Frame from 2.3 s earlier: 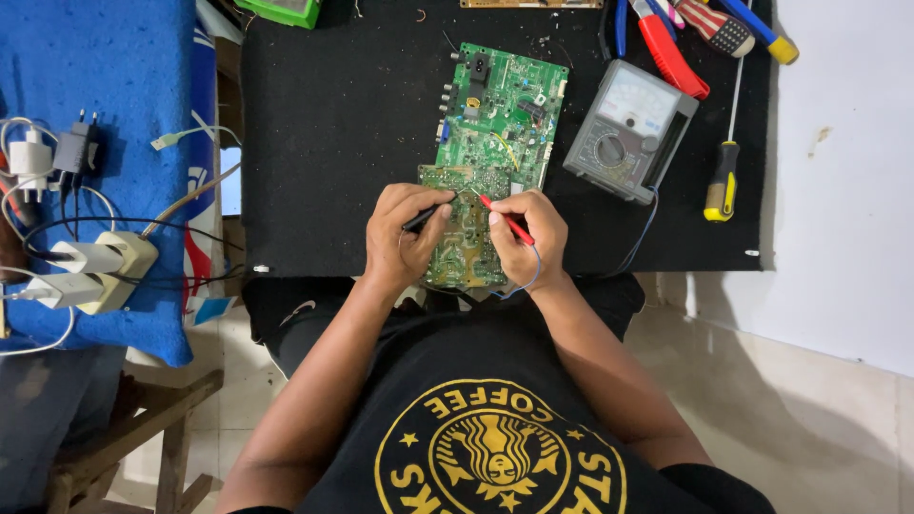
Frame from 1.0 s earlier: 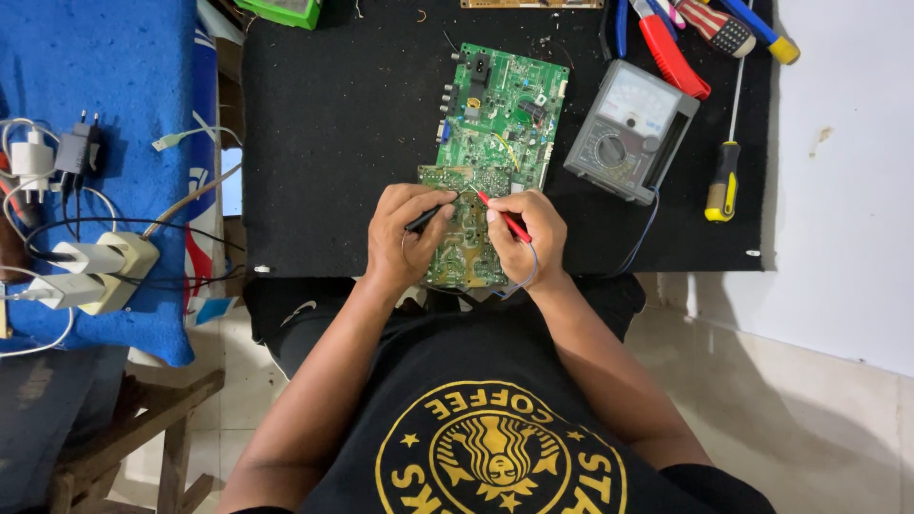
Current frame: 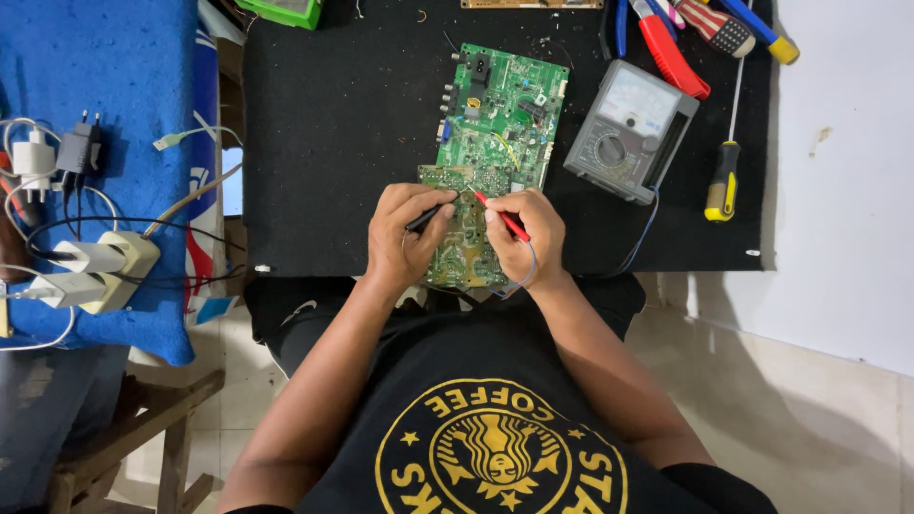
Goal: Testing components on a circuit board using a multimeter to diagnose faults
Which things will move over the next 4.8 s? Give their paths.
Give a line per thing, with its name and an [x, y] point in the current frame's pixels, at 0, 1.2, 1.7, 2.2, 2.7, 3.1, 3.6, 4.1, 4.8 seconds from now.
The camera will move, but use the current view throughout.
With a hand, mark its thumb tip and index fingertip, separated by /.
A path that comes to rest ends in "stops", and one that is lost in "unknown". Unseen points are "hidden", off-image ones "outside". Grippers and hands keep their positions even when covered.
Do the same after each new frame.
black multimeter probe: [424, 216] [412, 216] [412, 216] [412, 216] [409, 216] [409, 215] [410, 212] stops
left hand: [451, 206]/[453, 194] [435, 200]/[437, 196] [439, 201]/[439, 197] [440, 200]/[436, 196] [433, 198]/[430, 196] [436, 199]/[433, 199] [435, 196]/[434, 194] [431, 195]/[431, 190] [429, 194]/[428, 189]

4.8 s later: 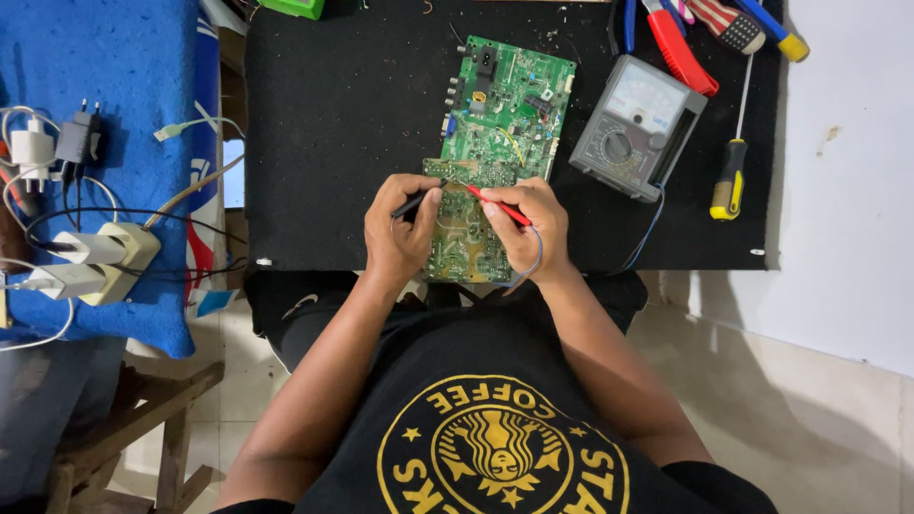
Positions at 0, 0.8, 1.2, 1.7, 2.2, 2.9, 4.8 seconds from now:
red multimeter probe: [501, 207] [494, 202] [495, 204] [496, 204] [497, 205] [504, 205] [536, 189]
right hand: [488, 203]/[487, 194] [483, 201]/[479, 191] [481, 203]/[476, 193] [481, 202]/[477, 190] [484, 201]/[479, 192] [493, 201]/[490, 192] [516, 183]/[521, 174]

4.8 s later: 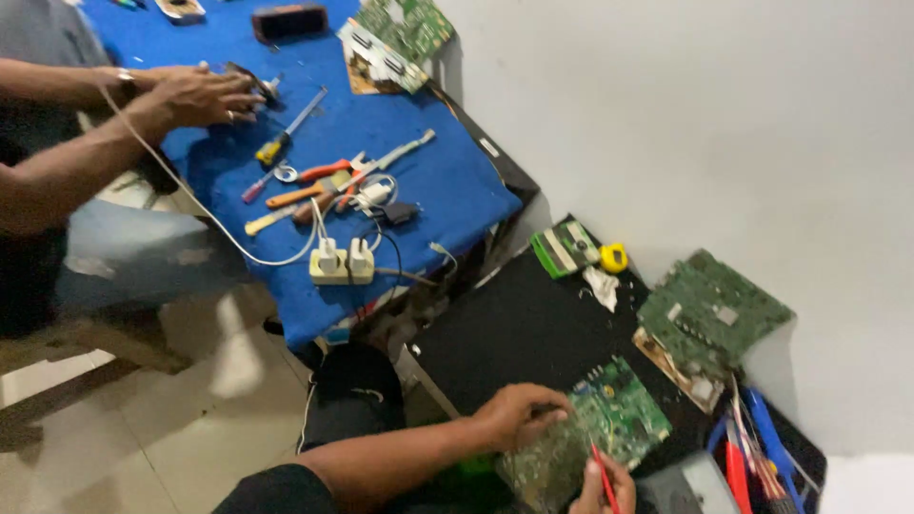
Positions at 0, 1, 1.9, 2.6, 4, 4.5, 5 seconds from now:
black multimeter probe: [543, 411] [548, 410] [537, 397] stops
left hand: [563, 414]/[571, 408] [569, 421]/[573, 414] [559, 401]/[559, 397] [559, 394]/[561, 388] [560, 393]/[572, 375] [552, 401]/[567, 386] [546, 400]/[566, 396]

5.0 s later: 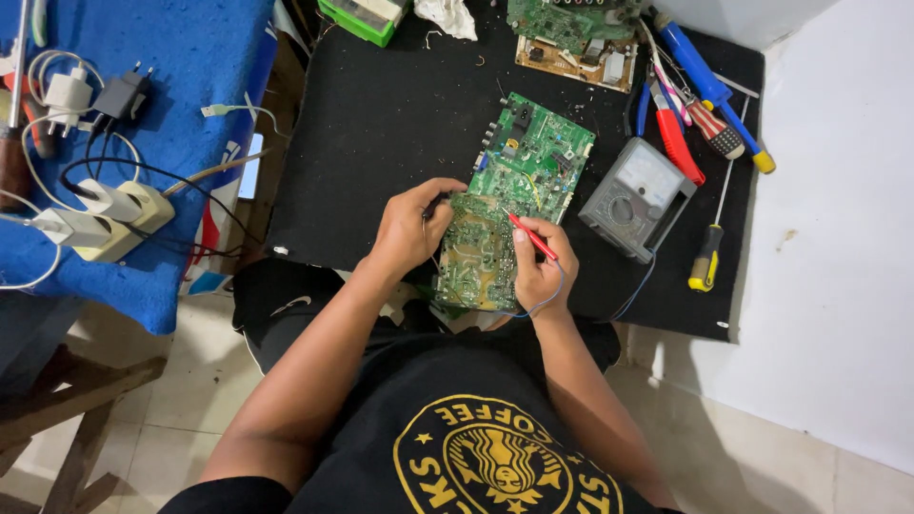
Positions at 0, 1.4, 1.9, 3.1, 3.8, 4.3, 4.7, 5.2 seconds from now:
red multimeter probe: [533, 237] [545, 222] stops
left hand: [444, 208]/[461, 189] [441, 195]/[444, 193] [444, 196]/[443, 193] [439, 193]/[442, 193] [438, 190]/[441, 191] [434, 187]/[439, 189] [436, 193]/[443, 181] [440, 194]/[435, 181]
right hand: [520, 228]/[524, 221] [507, 228]/[534, 200] [488, 232]/[530, 195] stops

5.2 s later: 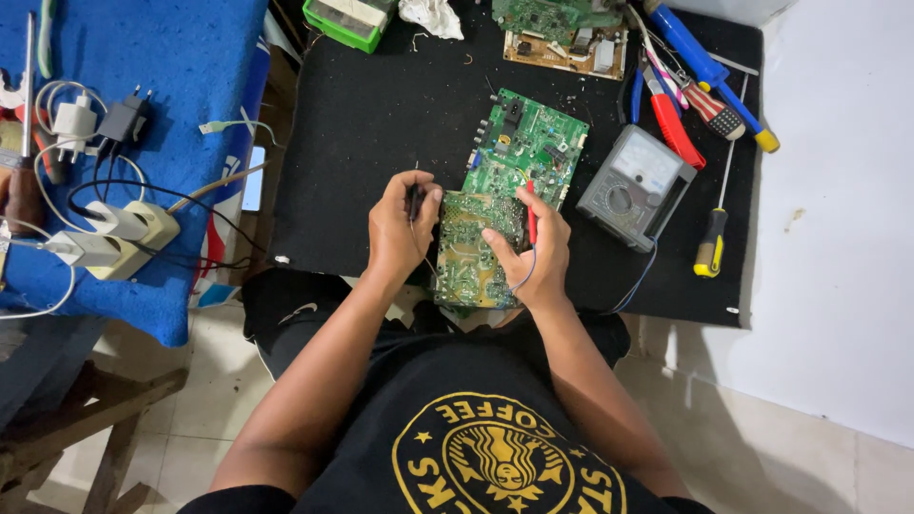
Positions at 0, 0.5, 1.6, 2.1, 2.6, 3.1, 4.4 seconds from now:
red multimeter probe: [531, 214] [530, 215] [530, 213] [550, 227] stops
left hand: [432, 196]/[427, 183] [427, 195]/[424, 181] [438, 196]/[427, 182] [459, 213]/[439, 188] stops
right hand: [482, 233]/[521, 192] [482, 233]/[520, 191] [482, 234]/[521, 192] [546, 220]/[549, 203] [540, 221]/[540, 218] stops

